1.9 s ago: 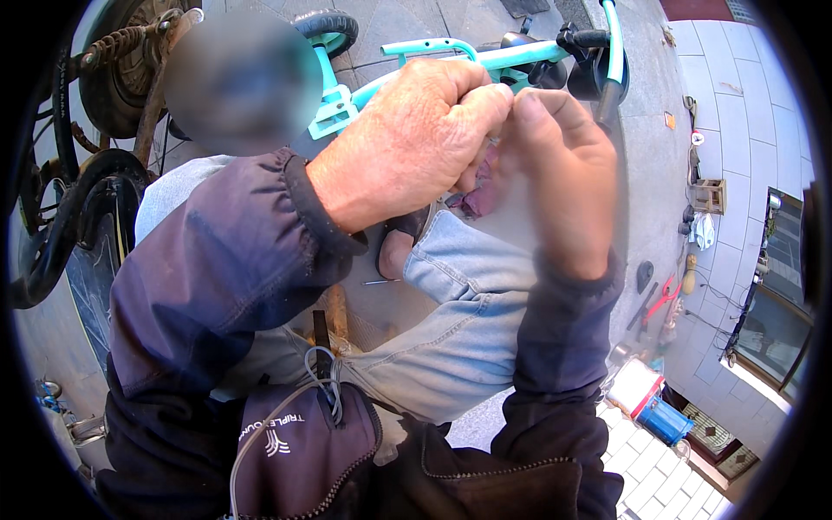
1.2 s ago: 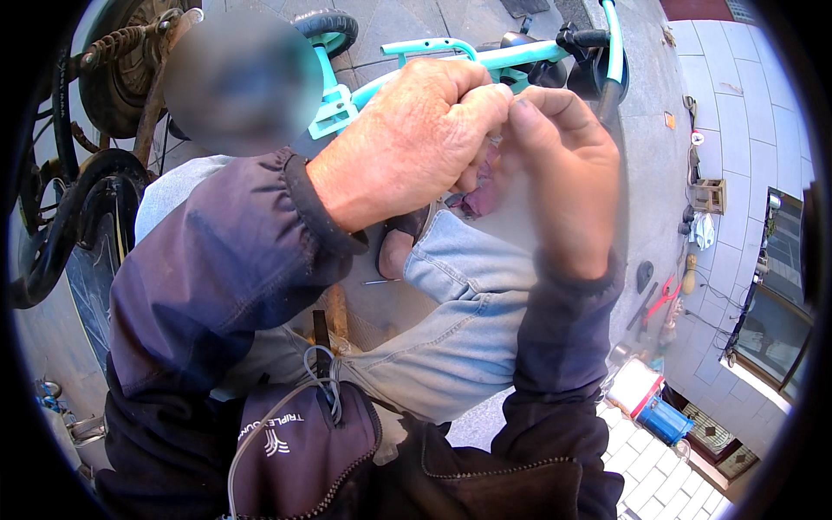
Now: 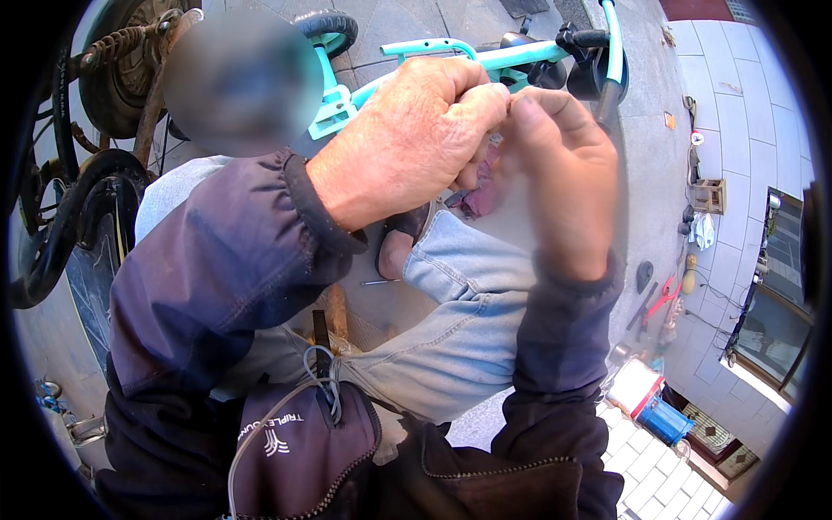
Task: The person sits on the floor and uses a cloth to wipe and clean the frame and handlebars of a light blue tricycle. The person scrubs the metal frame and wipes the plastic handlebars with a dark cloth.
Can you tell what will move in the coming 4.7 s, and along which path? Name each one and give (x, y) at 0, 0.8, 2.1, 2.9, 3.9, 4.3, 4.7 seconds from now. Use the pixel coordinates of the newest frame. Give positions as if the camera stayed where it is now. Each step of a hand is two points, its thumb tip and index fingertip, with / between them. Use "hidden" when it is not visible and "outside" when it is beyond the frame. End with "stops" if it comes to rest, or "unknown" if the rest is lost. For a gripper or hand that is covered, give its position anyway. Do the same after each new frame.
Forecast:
left hand: (509, 94)/(497, 133) (510, 98)/(495, 133) (509, 108)/(487, 114) (521, 92)/(496, 141) (512, 86)/(495, 137) stops
right hand: (519, 99)/(507, 105) (516, 105)/(504, 109) (530, 97)/(505, 123) (516, 120)/(514, 116) (518, 110)/(511, 107) stops

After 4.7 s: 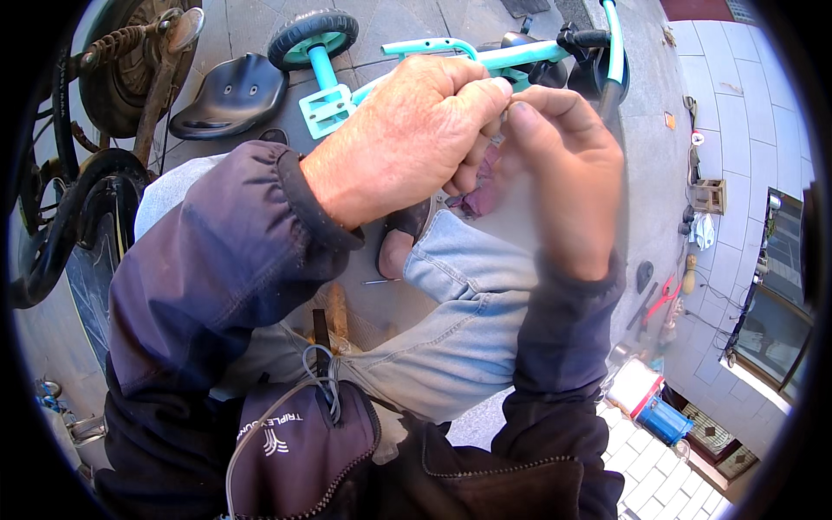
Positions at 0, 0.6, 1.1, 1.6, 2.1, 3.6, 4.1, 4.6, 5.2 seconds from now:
left hand: (509, 83)/(492, 134) (511, 84)/(489, 142) (511, 84)/(489, 139) (512, 86)/(490, 140) (512, 117)/(513, 99) (508, 86)/(501, 137) (520, 97)/(513, 108) (512, 99)/(512, 104) (503, 81)/(496, 129)
right hand: (519, 104)/(510, 103) (522, 103)/(513, 100) (518, 107)/(506, 108) (522, 105)/(507, 105) (545, 98)/(522, 101) (525, 104)/(512, 102) (534, 99)/(514, 103) (533, 98)/(517, 102) (513, 111)/(508, 100)

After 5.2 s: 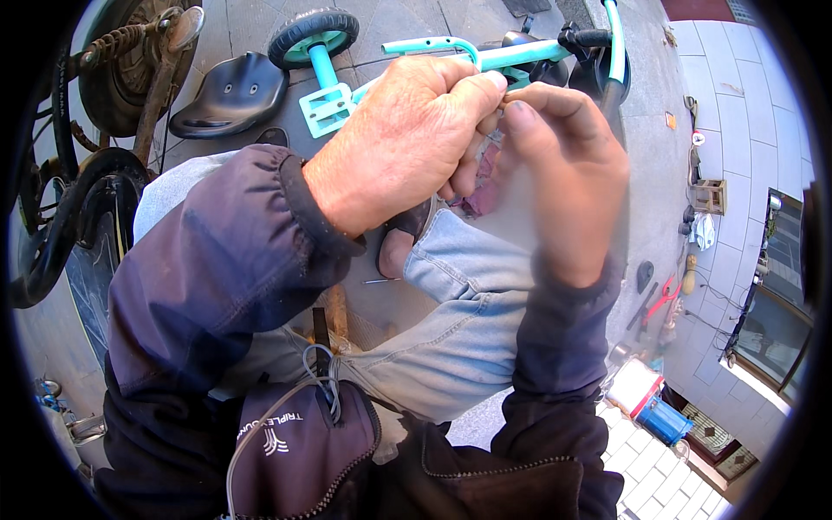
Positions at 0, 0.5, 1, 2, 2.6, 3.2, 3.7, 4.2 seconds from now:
small metal bolt with nut: (502, 104) (503, 117) (505, 116) (510, 116) hidden hidden (520, 108) (522, 103)
left hand: (505, 81)/(498, 128) (512, 82)/(507, 104) (517, 97)/(517, 105) (513, 86)/(510, 131) (529, 103)/(515, 137) (523, 104)/(521, 107) (523, 88)/(515, 121) (521, 84)/(517, 110)
right hand: (516, 111)/(510, 100) (516, 112)/(512, 105) (536, 102)/(519, 99) (525, 115)/(515, 107) (544, 100)/(528, 106) (542, 98)/(521, 102) (538, 100)/(521, 97) (541, 97)/(527, 93)

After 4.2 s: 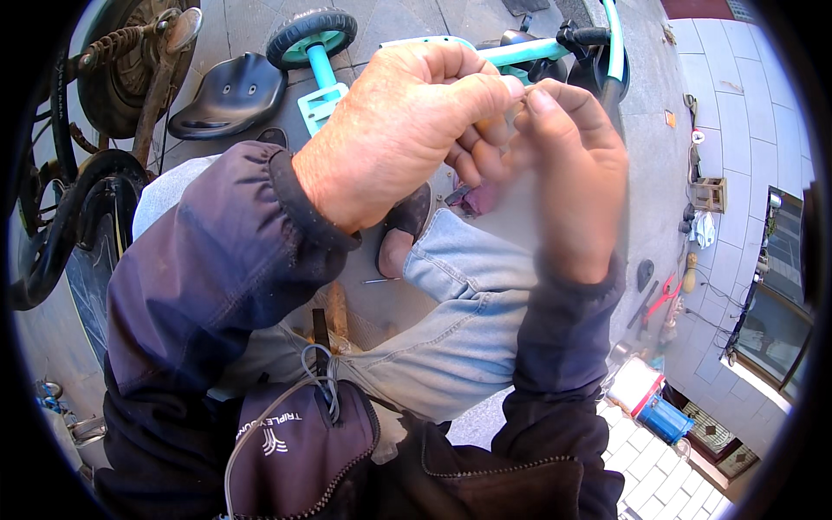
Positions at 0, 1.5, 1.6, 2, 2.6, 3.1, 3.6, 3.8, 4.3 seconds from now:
left hand: (518, 83)/(515, 109) (507, 90)/(507, 108) (507, 90)/(507, 108) (513, 93)/(509, 109) (513, 93)/(507, 112) (511, 89)/(506, 111) (510, 92)/(504, 111) stops
right hand: (539, 95)/(525, 92) (521, 105)/(511, 93) unknown

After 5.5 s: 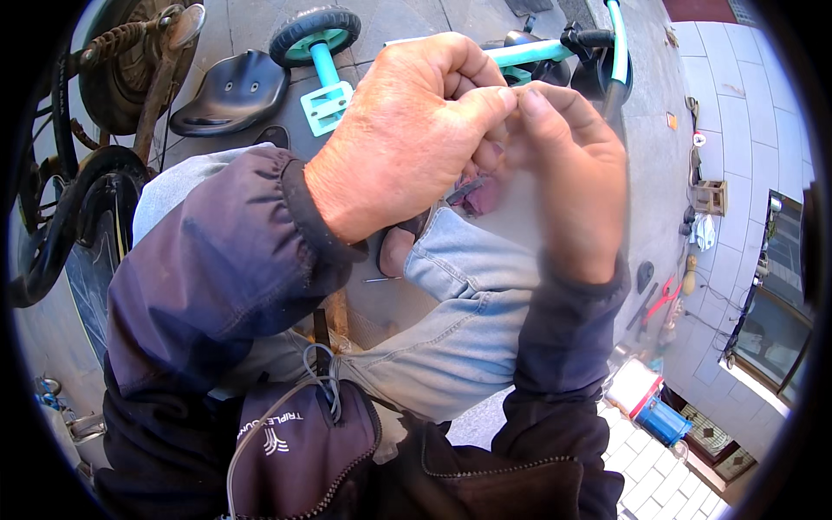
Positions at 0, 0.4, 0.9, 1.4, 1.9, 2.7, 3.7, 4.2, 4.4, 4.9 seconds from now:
left hand: (510, 94)/(508, 101) (513, 90)/(509, 101) (513, 96)/(509, 101) (517, 96)/(510, 105) (518, 97)/(510, 104) (519, 108)/(511, 113) (514, 93)/(505, 117) (520, 116)/(516, 113) (517, 128)/(513, 118) (507, 132)/(507, 120)

